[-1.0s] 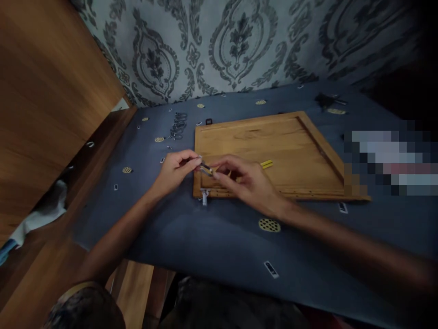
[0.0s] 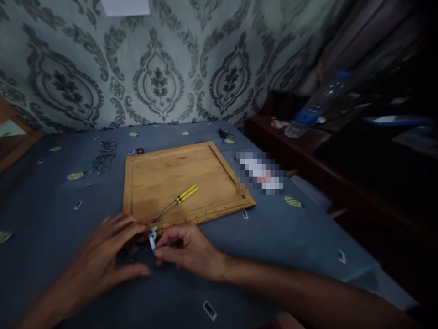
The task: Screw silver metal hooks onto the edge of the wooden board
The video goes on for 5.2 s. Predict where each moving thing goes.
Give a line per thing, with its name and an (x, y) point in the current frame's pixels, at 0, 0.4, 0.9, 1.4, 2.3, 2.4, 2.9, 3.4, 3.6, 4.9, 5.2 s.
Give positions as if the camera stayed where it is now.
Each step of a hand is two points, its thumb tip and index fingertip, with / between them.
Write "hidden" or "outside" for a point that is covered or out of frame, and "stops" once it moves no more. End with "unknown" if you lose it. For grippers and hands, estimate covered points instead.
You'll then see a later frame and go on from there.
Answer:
left hand: (147, 263)/(150, 232) (151, 259)/(152, 234) (155, 254)/(153, 236) (147, 251)/(143, 230) (154, 258)/(146, 230) (154, 255)/(144, 233) (154, 255)/(147, 234) (154, 253)/(146, 235) (155, 253)/(148, 234) stops
right hand: (143, 256)/(157, 256) (143, 262)/(158, 258) (147, 261)/(156, 264) (162, 238)/(158, 250) (163, 240)/(150, 239) (163, 240)/(149, 238) (160, 241)/(153, 244) (162, 244)/(153, 241) stops

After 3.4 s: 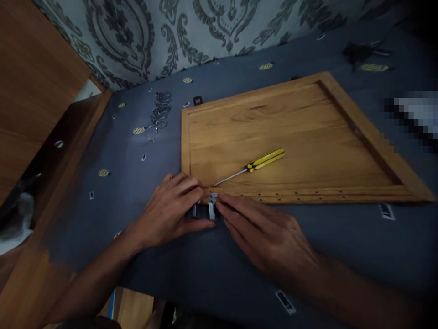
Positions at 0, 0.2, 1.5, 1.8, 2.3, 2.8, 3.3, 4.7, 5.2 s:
left hand: (218, 223)/(207, 200) (220, 223)/(209, 200) (221, 220)/(207, 203) (221, 220)/(209, 202) (219, 229)/(213, 191) (220, 226)/(207, 197) (223, 221)/(210, 202) (223, 219)/(211, 201) (222, 218)/(213, 199)

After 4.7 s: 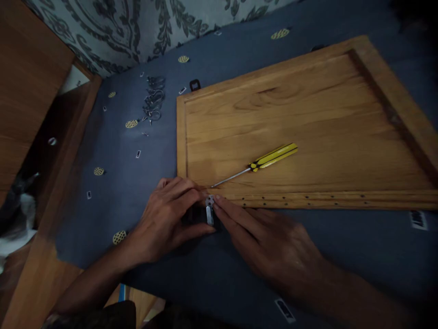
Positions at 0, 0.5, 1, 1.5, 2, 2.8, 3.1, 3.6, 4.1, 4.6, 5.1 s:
small metal screw: hidden hidden hidden hidden hidden hidden hidden hidden (198, 190) (209, 198) (211, 198)
left hand: (221, 225)/(208, 204) (219, 224)/(210, 202) (220, 225)/(207, 202) (184, 183)/(186, 180) (142, 152)/(150, 144) (149, 140)/(144, 135) (144, 139)/(140, 134) (139, 149)/(142, 151) (200, 189)/(196, 188) (209, 198)/(210, 199) (211, 195)/(213, 201)
right hand: (235, 224)/(211, 208) (237, 223)/(209, 208) (233, 223)/(210, 209) (246, 223)/(212, 211) (256, 223)/(213, 210) (251, 219)/(211, 208) (249, 217)/(210, 207) (242, 217)/(212, 210) (247, 220)/(211, 207) (241, 218)/(211, 206) (238, 218)/(212, 208)

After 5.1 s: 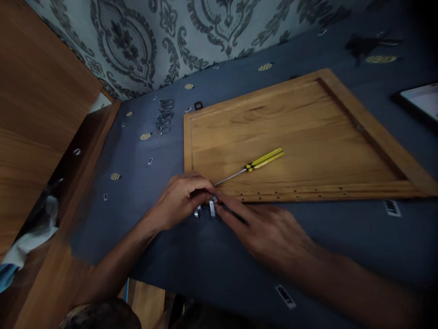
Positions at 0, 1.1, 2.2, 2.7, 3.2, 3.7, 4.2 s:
left hand: (214, 192)/(216, 198) (212, 193)/(215, 200) (208, 190)/(212, 195) (213, 191)/(213, 196) (213, 191)/(214, 196) (210, 183)/(210, 192) (218, 173)/(225, 175)
right hand: (239, 212)/(216, 205) (228, 216)/(215, 206) (239, 212)/(215, 204) stops

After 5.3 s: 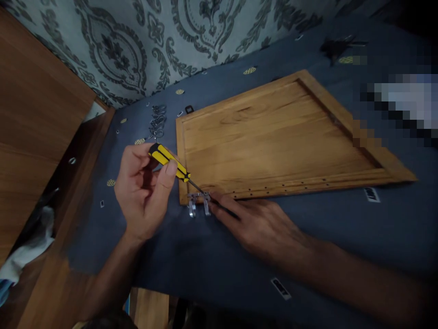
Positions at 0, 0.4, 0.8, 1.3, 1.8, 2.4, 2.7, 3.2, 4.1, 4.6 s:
yellow and black screwdriver: (181, 172) (181, 174) (183, 176) (181, 179) (180, 178) (182, 180) stops
left hand: (176, 162)/(166, 154) (177, 165)/(168, 158) (181, 166)/(173, 160) (178, 173)/(164, 153) (177, 171)/(163, 152) (181, 176)/(167, 156) (179, 175)/(166, 155) (182, 176)/(168, 156) (180, 176)/(167, 156) (184, 177)/(167, 158)

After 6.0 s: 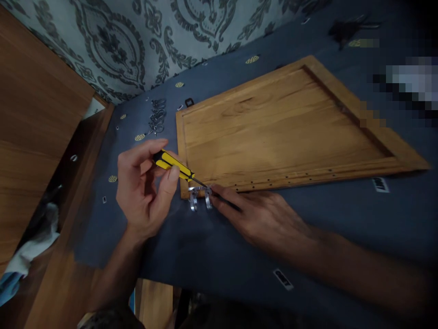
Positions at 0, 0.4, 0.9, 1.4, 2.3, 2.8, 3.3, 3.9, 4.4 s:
small metal screw: (209, 190) (207, 191) (211, 188) (209, 187) (209, 188) (207, 188) (206, 187) (202, 180) (203, 180)
left hand: (182, 169)/(167, 144) (195, 174)/(180, 142) (206, 178)/(180, 142) (193, 172)/(180, 133) (193, 171)/(177, 135) (192, 172)/(174, 137) (192, 171)/(177, 138) (192, 171)/(183, 134) (190, 175)/(184, 134)

